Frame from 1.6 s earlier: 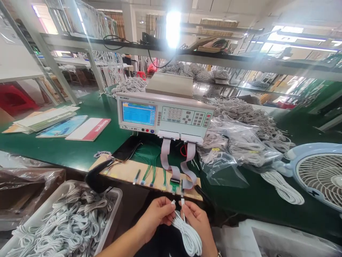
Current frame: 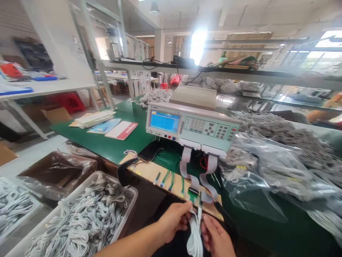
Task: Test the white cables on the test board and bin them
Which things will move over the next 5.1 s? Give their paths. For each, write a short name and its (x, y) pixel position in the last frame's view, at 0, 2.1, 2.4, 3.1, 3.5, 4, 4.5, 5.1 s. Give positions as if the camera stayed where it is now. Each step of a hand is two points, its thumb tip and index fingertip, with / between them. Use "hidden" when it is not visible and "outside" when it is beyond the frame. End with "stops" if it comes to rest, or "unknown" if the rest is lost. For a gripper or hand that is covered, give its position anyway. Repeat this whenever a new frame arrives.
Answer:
coiled white cable: hidden hidden hidden outside outside (183, 249) (190, 255) (202, 251)
coiled white cable: hidden hidden hidden outside outside outside (208, 251) hidden
right hand: (204, 218)/(201, 221) outside outside outside outside/(227, 238) (195, 238)/(193, 226) (200, 236)/(201, 233) (202, 220)/(197, 216)

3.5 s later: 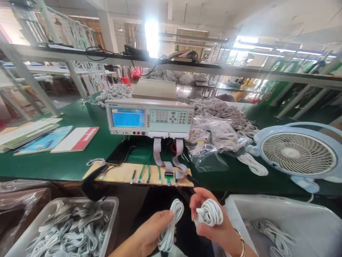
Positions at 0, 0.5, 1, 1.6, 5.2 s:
coiled white cable: (170, 225) (167, 221) (173, 222) (181, 213) hidden
coiled white cable: (211, 213) (179, 221) (186, 211) hidden (160, 202)
left hand: (174, 211)/(178, 220) (167, 205)/(173, 201) (172, 197)/(178, 198) (170, 190)/(170, 195) (157, 204)/(158, 213)
right hand: (199, 225)/(194, 194) (175, 207)/(173, 199) (179, 204)/(179, 201) (178, 191)/(175, 190) (149, 231)/(142, 230)

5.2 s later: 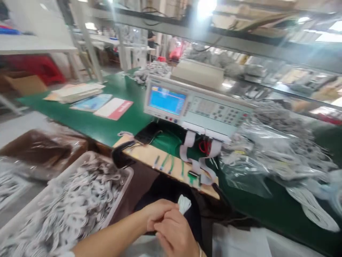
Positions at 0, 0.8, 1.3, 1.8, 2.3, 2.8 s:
coiled white cable: (183, 206) (191, 214) (184, 217) (190, 229) (205, 228) (197, 221)
left hand: (178, 205)/(176, 214) (185, 202)/(187, 209) (191, 219)/(186, 207) (195, 204)/(192, 211) (200, 200)/(195, 203) (198, 194)/(192, 199)
right hand: (167, 230)/(160, 225) (189, 229)/(190, 219) (191, 217)/(191, 205) (201, 218)/(199, 208) (203, 203)/(197, 196) (208, 204)/(202, 197)

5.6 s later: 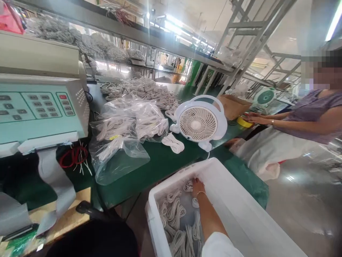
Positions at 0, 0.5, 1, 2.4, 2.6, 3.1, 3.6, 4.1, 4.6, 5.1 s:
right hand: (192, 186)/(192, 180) (188, 209)/(189, 207) (189, 242)/(187, 231) outside outside outside outside outside outside outside

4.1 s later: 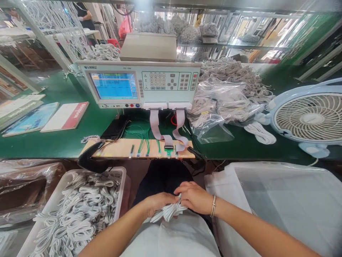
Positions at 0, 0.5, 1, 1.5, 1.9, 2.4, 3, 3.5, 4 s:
coiled white cable: (159, 215) (158, 217) (157, 217) (165, 209) (166, 190) (172, 191) (186, 182) (186, 181) (187, 178)
coiled white cable: (174, 210) (172, 214) (174, 214) (176, 202) (188, 202) (184, 185) (189, 190) (194, 195) (191, 195)
left hand: (179, 199)/(182, 205) (180, 205)/(182, 207) (177, 205)/(181, 208) (177, 190)/(179, 189) (170, 178)/(170, 176) (173, 175)/(174, 170) (174, 167)/(172, 169) (174, 163)/(170, 168) (173, 163)/(170, 168)
right hand: (182, 201)/(181, 207) (179, 207)/(180, 209) (187, 200)/(181, 205) (177, 180)/(176, 181) (185, 176)/(182, 176) (178, 180)/(177, 177) (180, 163)/(176, 163) stops

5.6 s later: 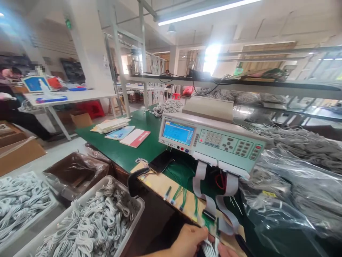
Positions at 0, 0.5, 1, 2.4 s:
left hand: (207, 225)/(214, 243) (191, 251)/(193, 253) (141, 227)/(140, 214) outside

